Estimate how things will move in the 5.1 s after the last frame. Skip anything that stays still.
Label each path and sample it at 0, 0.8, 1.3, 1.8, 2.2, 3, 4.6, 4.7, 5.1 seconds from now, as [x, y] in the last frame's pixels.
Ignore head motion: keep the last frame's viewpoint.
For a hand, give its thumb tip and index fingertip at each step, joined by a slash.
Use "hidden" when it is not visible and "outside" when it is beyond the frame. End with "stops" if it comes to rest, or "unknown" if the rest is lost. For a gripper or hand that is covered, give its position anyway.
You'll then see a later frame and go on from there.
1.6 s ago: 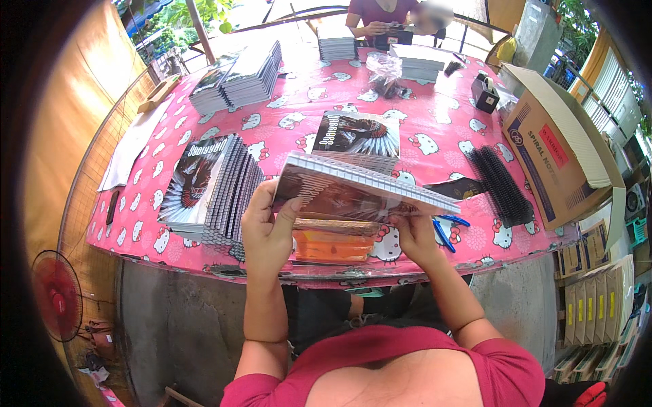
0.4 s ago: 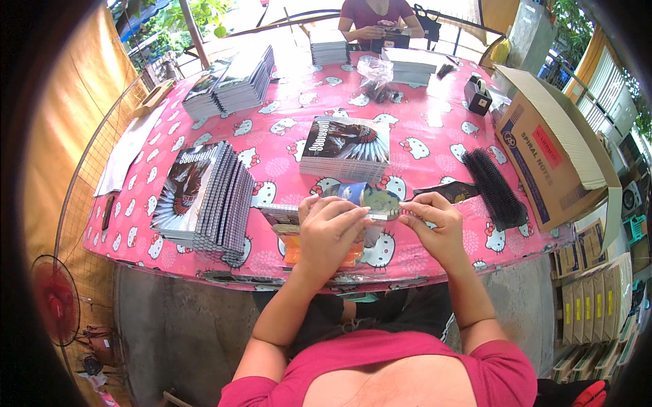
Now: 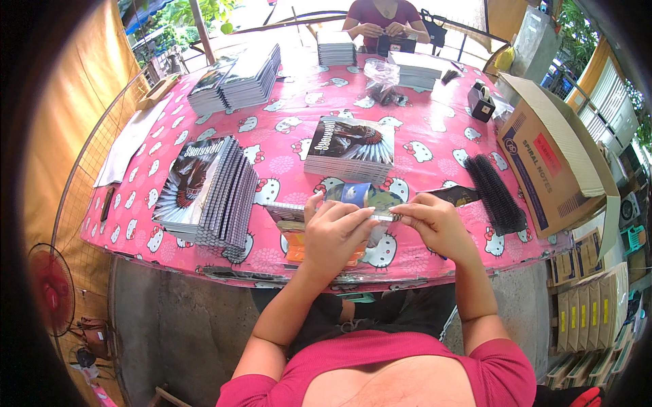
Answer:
blue-strapped slipper: [365, 196] [365, 196] [365, 196] [365, 196] [411, 170] [398, 177] [351, 177] [361, 177] [364, 185]
black spiral coil: [416, 215] [413, 217] [397, 216] [410, 231] [402, 223] [393, 214] [345, 211] [346, 210] [334, 207]
left hand: [374, 224]/[369, 212] [370, 223]/[366, 209] [370, 223]/[366, 210] [370, 230]/[365, 216] [355, 224]/[341, 210] [334, 221]/[320, 207] [280, 216]/[274, 198] [279, 216]/[274, 198] [293, 210]/[285, 192]
right hand: [404, 222]/[395, 208] [395, 222]/[395, 207] [383, 219]/[391, 212] [393, 205]/[393, 199] [404, 200]/[400, 184] [387, 200]/[379, 181] [374, 197]/[374, 180] [383, 199]/[386, 184] [329, 192]/[333, 183]

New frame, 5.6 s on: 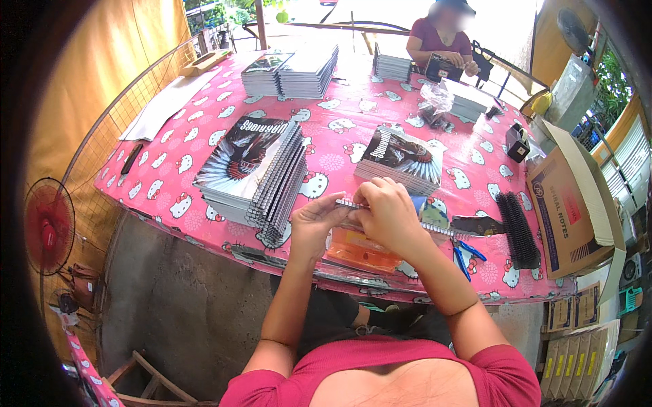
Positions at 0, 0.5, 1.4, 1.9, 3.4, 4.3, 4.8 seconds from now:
Warriors notebook: [392, 226] [369, 196] [368, 212] [236, 151] [248, 155] stops
Warriors notebook: [403, 155] [403, 155] [403, 155] [403, 155] [370, 226] stops
blue-handled cutting pliers: [464, 253] [463, 252] [410, 283] [458, 259] [479, 258] stops
black spiral coil: [402, 220] [383, 184] [405, 224] [267, 157] [277, 163] stops
left hand: [343, 213]/[341, 194] [343, 188]/[330, 171] [385, 249]/[383, 249] [190, 151]/[184, 162] [349, 224]/[324, 192] [415, 238]/[412, 201] [418, 231]/[414, 222]
right hand: [357, 213]/[361, 199] [460, 247]/[476, 230] [411, 274]/[392, 280] [457, 242]/[465, 234] [399, 263]/[421, 229] [497, 210]/[500, 207] [495, 201]/[493, 190]

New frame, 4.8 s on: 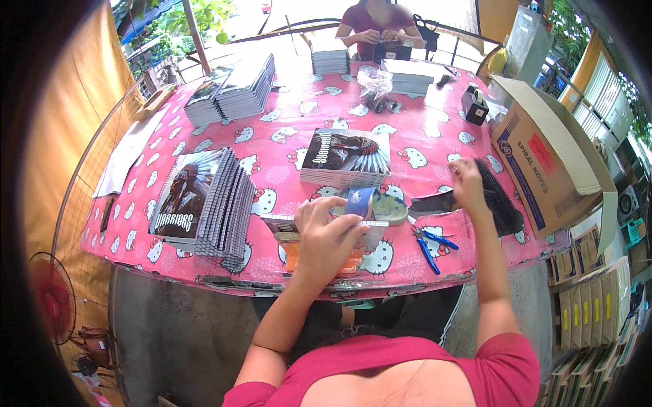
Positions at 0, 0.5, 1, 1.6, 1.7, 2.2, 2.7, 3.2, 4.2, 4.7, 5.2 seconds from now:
Warriors notebook: [324, 228] [325, 228] [325, 228] [323, 229] [325, 229] [327, 231] [327, 230] [341, 231] [333, 225] [332, 227] [280, 210]
blue-strapped slipper: [370, 205] [370, 205] [370, 205] [370, 205] [370, 205] [364, 201] [423, 196] [349, 199] [298, 190] [330, 188] [354, 210]
black spiral coil: [455, 183] [412, 222] [409, 221] [398, 223] [403, 225] [408, 232] [400, 232] [387, 225] [351, 215] [334, 221] [325, 201]
left hand: [363, 228]/[356, 220] [364, 229]/[357, 224] [366, 230]/[356, 224] [363, 231]/[356, 221] [365, 232]/[358, 224] [365, 236]/[355, 224] [356, 235]/[342, 224] [327, 230]/[308, 216] [287, 218]/[275, 205] [280, 223]/[276, 215] [311, 272]/[314, 267]
right hand: [454, 173]/[449, 162] [403, 228]/[403, 215] [403, 231]/[403, 218] [383, 229]/[389, 213] [382, 228]/[389, 217] [387, 221]/[390, 206] [400, 213]/[389, 189] [378, 205]/[363, 182] [340, 200]/[325, 181] [366, 209]/[364, 187] [421, 258]/[430, 237]

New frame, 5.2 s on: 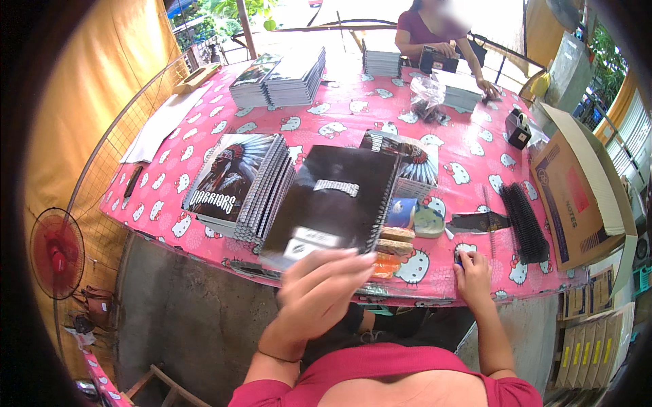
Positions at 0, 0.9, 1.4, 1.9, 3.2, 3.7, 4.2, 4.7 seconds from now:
Warriors notebook: [331, 207] [340, 221] [349, 197] [185, 174] [226, 172] stops
Warriors notebook: [405, 156] [405, 156] [405, 156] [405, 156] [399, 162] [403, 212] [381, 230] [382, 232]
blue-handled cutting pliers: [461, 259] [400, 286] [449, 252] [456, 250] [464, 258] stops
black spiral coil: [385, 206] [385, 229] [357, 180] [209, 182] hidden [253, 177] stops
black spiral coil: [489, 222] [489, 222] [489, 222] [489, 222] [489, 222] [489, 222] [483, 205] [453, 238]
left hand: [359, 274]/[366, 270] [372, 267]/[372, 259] [329, 191]/[322, 177] [229, 95]/[232, 83] [304, 204]/[303, 172] [340, 213]/[335, 197] [413, 245]/[415, 216] [419, 241]/[417, 229]
right hand: [450, 273]/[462, 253] [392, 292]/[396, 272] [436, 246]/[445, 235] [450, 255]/[459, 243] [432, 171]/[437, 177] [427, 248]/[424, 235] [462, 205]/[467, 208] [440, 244]/[439, 228]

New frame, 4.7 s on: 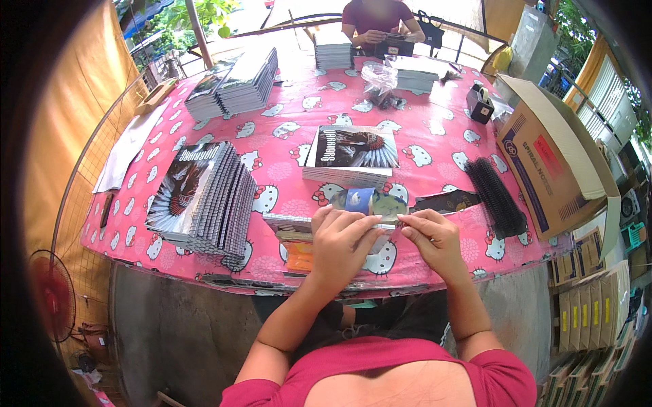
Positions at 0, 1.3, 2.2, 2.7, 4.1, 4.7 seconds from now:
Warriors notebook: [328, 227] [327, 234] [338, 235] [340, 231] [242, 223] [312, 218]
blue-strapped slipper: [370, 203] [366, 203] [397, 201] [348, 190] [357, 207] [357, 207]
blue-handled cutting pliers: [424, 244] [424, 244] [424, 244] [424, 244] [422, 235] [374, 283]
black spiral coil: [416, 224] [413, 240] [394, 229] [385, 217] [250, 215] [358, 221]
left hand: [380, 231]/[376, 219] [374, 240]/[365, 224] [341, 229]/[325, 213] [320, 224]/[303, 209] [194, 259]/[173, 267] [340, 265]/[339, 255]
right hand: [404, 231]/[402, 215] [385, 213]/[390, 198] [400, 216]/[390, 193] [376, 197]/[369, 180] [419, 245]/[429, 221] [377, 290]/[374, 262]

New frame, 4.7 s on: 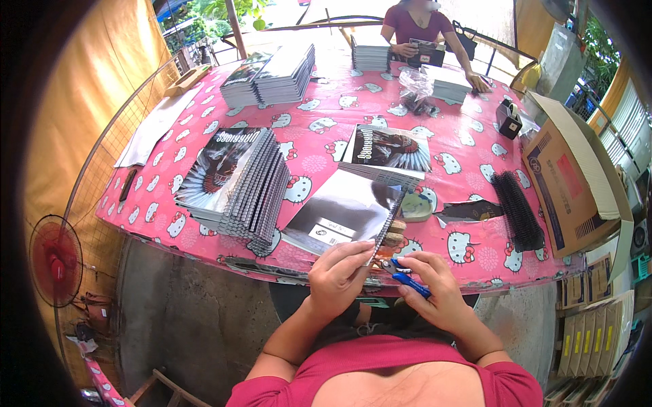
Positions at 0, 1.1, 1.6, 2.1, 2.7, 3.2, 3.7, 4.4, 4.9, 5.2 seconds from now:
Warriors notebook: [346, 212] [235, 136] [222, 172] stops
Warriors notebook: [389, 149] [389, 149] [389, 149] [389, 149] [389, 149] [389, 152] [384, 192] [359, 224] stops
blue-handled cutting pliers: [405, 277] [454, 239] [472, 245] stops
black spiral coil: [389, 219] [283, 144] [251, 173] stops
black spiral coil: hidden hidden hidden hidden hidden hidden hidden hidden [497, 192] [474, 209]
left hand: [370, 259]/[371, 249] [164, 164]/[159, 180] [173, 189]/[169, 193] unknown
right hand: [403, 286]/[403, 259] [453, 245]/[462, 229] [445, 232]/[458, 211] [425, 185]/[432, 169] [434, 190]/[440, 178] [411, 161]/[416, 163] [424, 211]/[437, 187] [379, 274]/[406, 224] [489, 188]/[495, 187] [457, 202]/[454, 195]

